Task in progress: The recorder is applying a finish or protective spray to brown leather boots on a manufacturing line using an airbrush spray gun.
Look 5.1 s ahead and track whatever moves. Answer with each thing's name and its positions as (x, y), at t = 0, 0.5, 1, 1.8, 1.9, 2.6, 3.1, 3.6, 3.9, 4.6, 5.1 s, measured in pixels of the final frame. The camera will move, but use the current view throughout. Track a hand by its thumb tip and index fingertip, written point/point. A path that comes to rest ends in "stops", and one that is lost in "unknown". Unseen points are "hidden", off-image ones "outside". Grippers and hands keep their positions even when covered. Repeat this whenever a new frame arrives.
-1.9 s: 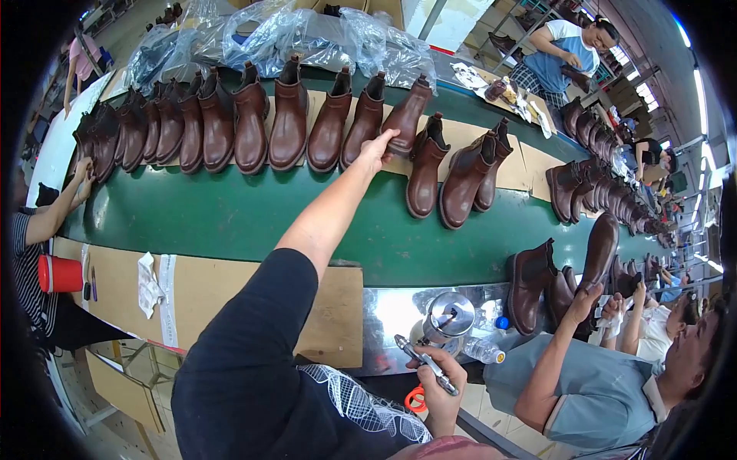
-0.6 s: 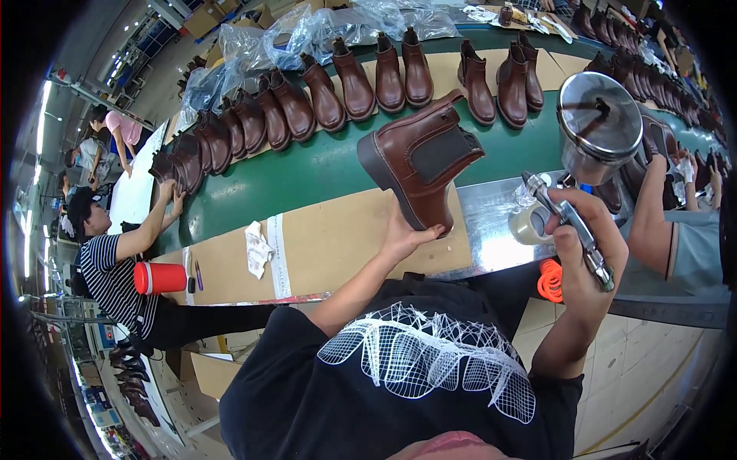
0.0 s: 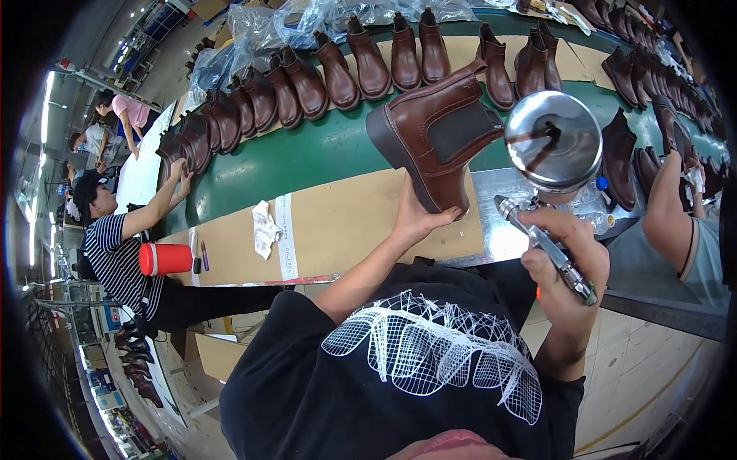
metal spray gun: (550, 184) (611, 187) (534, 205) (565, 191) (564, 191) (569, 208) (547, 218) (592, 178) (572, 195) (575, 195) (581, 185)
brown leather boot: (434, 138) (433, 144) (432, 154) (437, 168) (437, 167) (441, 164) (441, 161) (444, 163) (443, 162) (443, 160) (437, 163)
left hand: (459, 213)/(434, 164) (442, 208)/(432, 178) (426, 199)/(426, 180) (401, 184)/(436, 176) (399, 180)/(437, 174) (392, 171)/(438, 183) (396, 175)/(435, 186) (397, 175)/(438, 187) (400, 176)/(437, 187) (398, 179)/(434, 185) (395, 180)/(433, 184)
right hand: (517, 257)/(532, 222) (582, 222)/(579, 201) (507, 272)/(522, 239) (527, 256)/(544, 224) (527, 254)/(545, 224) (528, 271)/(545, 237) (523, 269)/(533, 245) (552, 239)/(565, 210) (534, 252)/(548, 224) (540, 250)/(550, 221) (546, 243)/(558, 215)

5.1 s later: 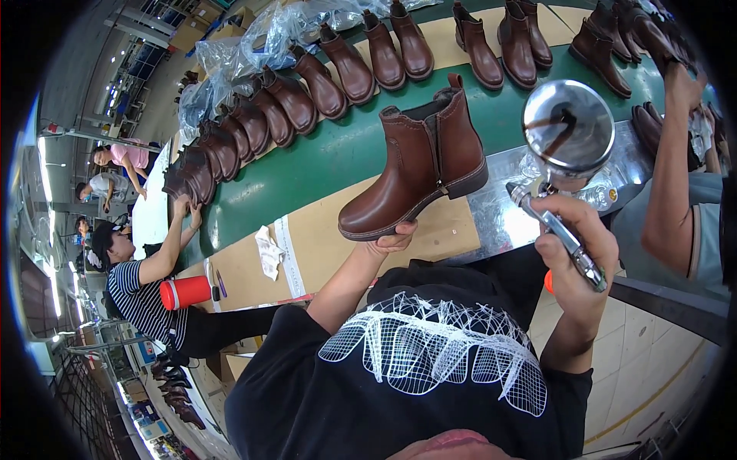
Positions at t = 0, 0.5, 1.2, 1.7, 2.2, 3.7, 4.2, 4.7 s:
metal spray gun: (563, 170) (579, 150) (558, 167) (529, 167) (545, 170) (480, 207) (469, 218) (544, 201)
brown leather boot: (419, 164) (420, 170) (434, 44) (458, 51) stops
brown leather boot: (411, 44) (411, 44) (411, 44) (419, 44) (406, 20) (375, 154) (384, 163) (383, 189)
left hand: (383, 187)/(421, 185) (384, 186)/(424, 183) (414, 68)/(440, 67) (420, 69)/(425, 82) (407, 38)/(415, 46) (423, 221)/(376, 181) (406, 214)/(392, 184) (366, 212)/(400, 199)
right hand: (528, 244)/(541, 208) (545, 213)/(550, 186) (540, 209)/(534, 195) (519, 207)/(514, 192) (528, 222)/(524, 201) (444, 292)/(459, 255) (443, 296)/(451, 261) (497, 270)/(510, 233)

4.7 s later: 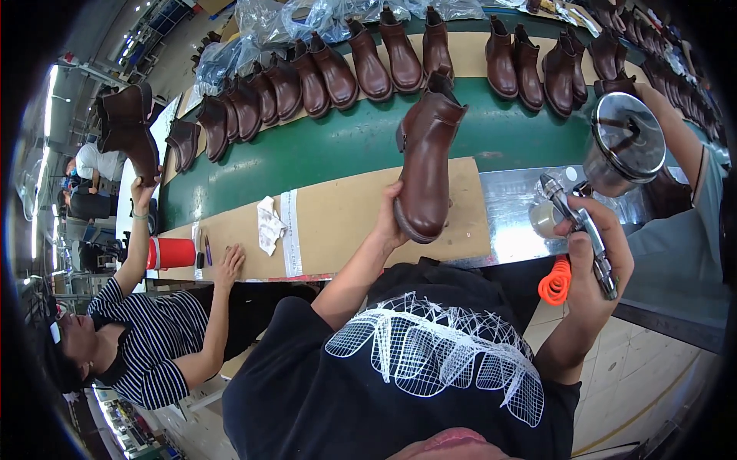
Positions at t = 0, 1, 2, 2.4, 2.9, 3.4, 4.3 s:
metal spray gun: (608, 178) (551, 214) (548, 218) (549, 205) (524, 194) (529, 198) (621, 211)
brown leather boot: (426, 161) (430, 171) (431, 171) (470, 73) (474, 55) stops
brown leather boot: (436, 44) (436, 44) (436, 44) (436, 44) (436, 44) (434, 37) (454, 154)
left hand: (402, 181)/(431, 177) (394, 183)/(439, 190) (404, 181)/(445, 189) (443, 88)/(479, 97) (448, 76)/(459, 101) (437, 54)/(443, 63) (457, 231)/(445, 178)
right hand: (569, 228)/(576, 202) (516, 279)/(530, 247) (525, 262)/(528, 242) (535, 243)/(531, 228) (520, 231)/(514, 217) (515, 241)/(516, 225) (576, 266)/(585, 236)

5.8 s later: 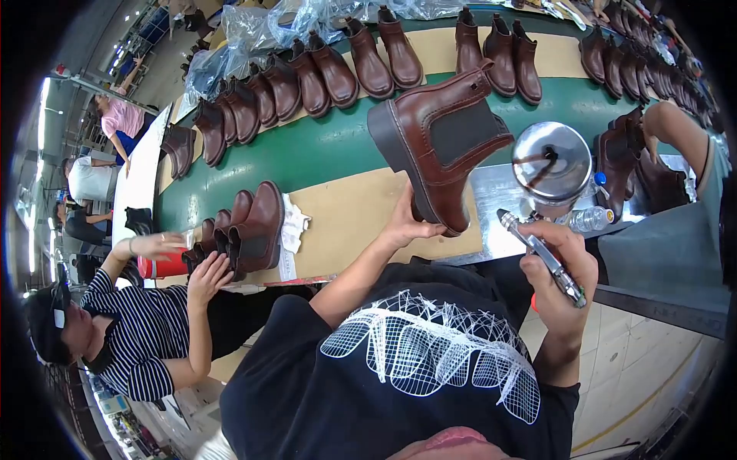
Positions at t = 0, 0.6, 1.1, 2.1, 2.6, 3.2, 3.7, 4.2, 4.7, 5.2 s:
metal spray gun: (548, 199) (602, 190) (537, 192) (557, 195) (578, 185) (541, 192) (526, 183) (521, 195) (536, 212) (563, 241)
brown leather boot: (438, 144) (435, 155) (427, 161) (425, 169) (426, 170) (431, 147) (445, 53) stops
brown leather boot: (400, 51) (400, 51) (400, 51) (400, 51) (400, 51) (400, 51) (400, 51) (403, 44) (353, 14) (380, 118)
left hand: (441, 230)/(431, 174) (404, 201)/(427, 188) (389, 197)/(419, 182) (384, 185)/(425, 193) (379, 185)/(426, 197) (390, 162)/(432, 165) (417, 72)/(440, 84) (406, 66)/(413, 79) (332, 60)/(388, 41) (401, 176)/(396, 142)
right hand: (515, 264)/(529, 234) (578, 231)/(576, 212) (511, 256)/(522, 228) (521, 256)/(534, 229) (538, 246)/(548, 217) (521, 235)/(521, 219) (515, 225)/(511, 211) (513, 238)/(507, 223) (523, 261)/(516, 245) (542, 290)/(539, 264)

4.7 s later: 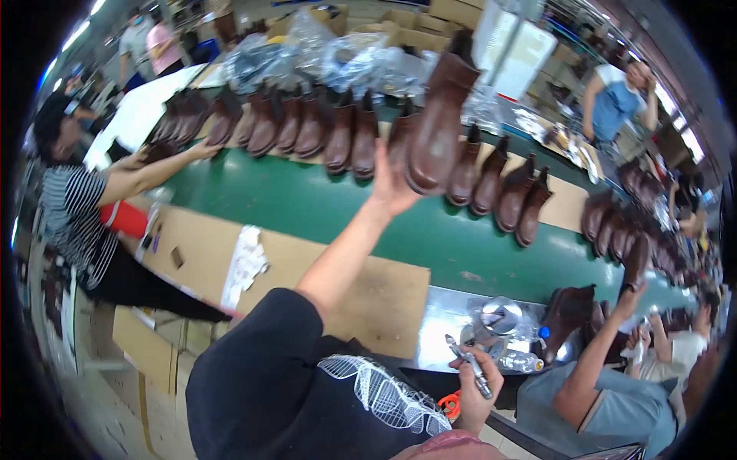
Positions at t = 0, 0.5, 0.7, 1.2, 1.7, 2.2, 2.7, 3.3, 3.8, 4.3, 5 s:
metal spray gun: (489, 333) (504, 360) (522, 355) (529, 333) (498, 340) (446, 336) (473, 343) (473, 338) (510, 336) (514, 336) (467, 352)
brown leather boot: (438, 121) (406, 219) (386, 239) (389, 261) (389, 255) (390, 250) (385, 261) (381, 256) (387, 261) (383, 289) (381, 290)
left hand: (394, 142)/(441, 148) (395, 264)/(399, 231) (382, 298)/(366, 237) (379, 320)/(357, 261) (381, 315)/(358, 259) (386, 314)/(360, 254) (389, 316)/(366, 252) (377, 315)/(355, 252) (372, 312)/(364, 262) (341, 276)/(384, 296) (347, 276)/(380, 301)
right hand: (466, 365)/(465, 351) (477, 389)/(480, 371) (480, 390)/(488, 367) (480, 370)/(494, 351) (449, 378)/(466, 359) (403, 380)/(422, 361) (438, 381)/(444, 360) (430, 380)/(442, 360) (464, 371)/(477, 355) (463, 373)/(482, 354) (431, 390)/(449, 373)

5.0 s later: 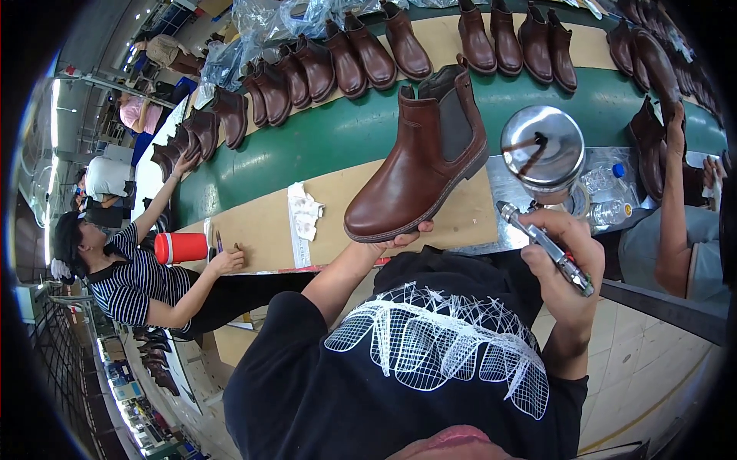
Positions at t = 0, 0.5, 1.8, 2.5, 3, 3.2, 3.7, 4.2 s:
metal spray gun: (541, 187) (569, 178) (582, 171) (576, 173) (580, 186) (579, 185) (564, 192) (557, 214)
brown leather boot: (419, 161) (421, 168) (435, 153) (435, 151) (431, 151) (432, 151) (435, 165) (466, 159)
left hand: (392, 176)/(435, 185) (388, 170)/(439, 184) (414, 196)/(437, 188) (418, 196)/(436, 187) (414, 195)/(436, 186) (412, 194)/(438, 186) (409, 196)/(447, 189) (448, 208)/(464, 198)
right hand: (519, 253)/(532, 223) (544, 234)/(552, 213) (546, 229)/(553, 202) (539, 229)/(548, 204) (551, 230)/(556, 210) (547, 232)/(554, 211) (540, 235)/(545, 216) (535, 249)/(540, 233)

